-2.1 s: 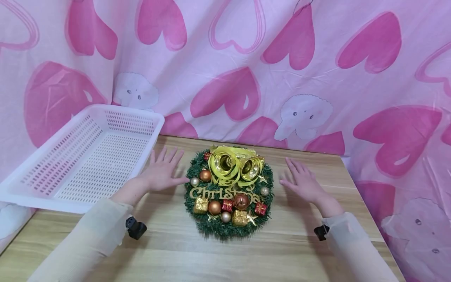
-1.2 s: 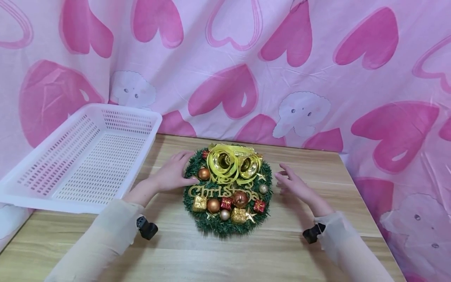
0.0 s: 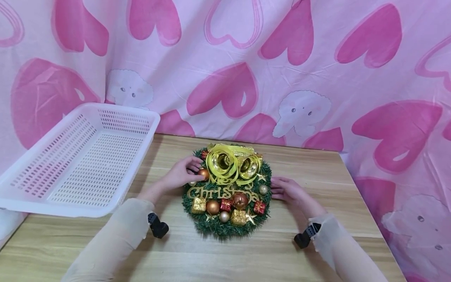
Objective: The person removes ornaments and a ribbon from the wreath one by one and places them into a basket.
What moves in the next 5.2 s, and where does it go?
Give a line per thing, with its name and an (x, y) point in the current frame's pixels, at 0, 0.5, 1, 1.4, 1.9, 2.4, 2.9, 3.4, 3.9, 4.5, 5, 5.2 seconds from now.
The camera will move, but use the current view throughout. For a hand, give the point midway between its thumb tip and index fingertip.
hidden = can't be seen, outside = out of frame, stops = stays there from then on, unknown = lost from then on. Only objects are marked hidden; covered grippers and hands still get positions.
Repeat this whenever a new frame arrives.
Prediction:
copper ball ornament: (204, 174) (204, 174) (203, 174) (203, 172) (201, 168) (198, 164) (197, 161) (196, 156) (191, 151) (178, 141) (164, 134) (156, 132)
left hand: (204, 171) (207, 176) (207, 176) (206, 174) (204, 170) (202, 166) (200, 162) (198, 157) (194, 151) (181, 142) (165, 135) (159, 133)

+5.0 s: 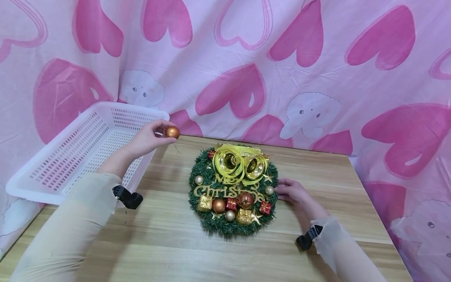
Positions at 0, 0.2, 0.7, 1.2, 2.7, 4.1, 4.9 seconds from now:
copper ball ornament: (173, 132) (166, 131) (150, 127) (141, 126) (125, 132) (137, 158) (137, 158)
left hand: (174, 133) (168, 131) (152, 127) (143, 127) (126, 132) (129, 133) (154, 125)

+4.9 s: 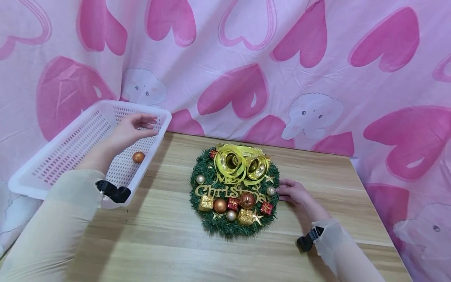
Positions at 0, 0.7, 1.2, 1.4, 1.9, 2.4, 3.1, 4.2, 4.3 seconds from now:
small champagne ball ornament: (200, 179) (200, 179) (200, 179) (200, 179) (200, 179) (200, 179) (201, 179) (201, 171) (202, 169)
left hand: (156, 124) (190, 132) (202, 146) (204, 152) (207, 159) (204, 165) (204, 178) (204, 174) (204, 172)

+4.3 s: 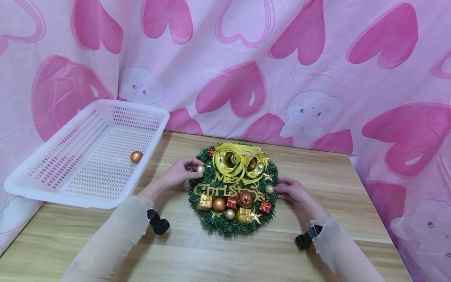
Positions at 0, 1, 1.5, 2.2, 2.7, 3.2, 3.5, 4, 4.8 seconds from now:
small champagne ball ornament: (200, 168) (203, 159) (198, 148) (170, 131) (149, 127) (130, 126) (127, 127) (119, 131) (119, 143)
left hand: (203, 171) (205, 161) (200, 149) (174, 131) (151, 127) (133, 126) (129, 127) (122, 131) (122, 142)

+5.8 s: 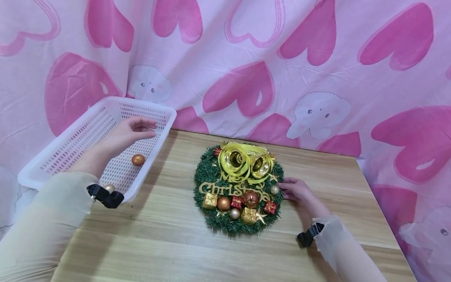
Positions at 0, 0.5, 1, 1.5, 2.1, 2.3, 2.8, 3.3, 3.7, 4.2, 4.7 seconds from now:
copper ball ornament: (223, 203) (223, 203) (223, 203) (223, 203) (223, 203) (223, 203) (223, 203) (223, 204) (224, 202) (224, 197) (223, 191)
left hand: (155, 128) (182, 129) (207, 145) (218, 163) (226, 187) (226, 191) (227, 201) (226, 205) (227, 203) (227, 198) (226, 193)

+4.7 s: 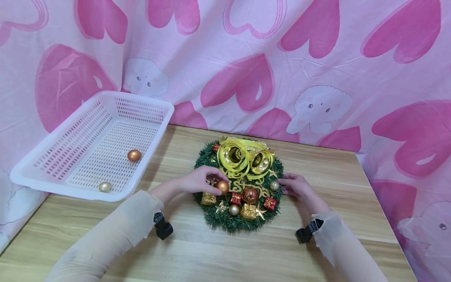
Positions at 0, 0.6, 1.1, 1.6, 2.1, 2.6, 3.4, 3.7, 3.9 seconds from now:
copper ball ornament: (222, 187) (218, 174) (211, 164) (199, 152) (180, 141) (160, 131) (135, 128) stops
left hand: (225, 190) (220, 176) (214, 165) (202, 152) (182, 141) (161, 129) (135, 127) (134, 129) (131, 126)

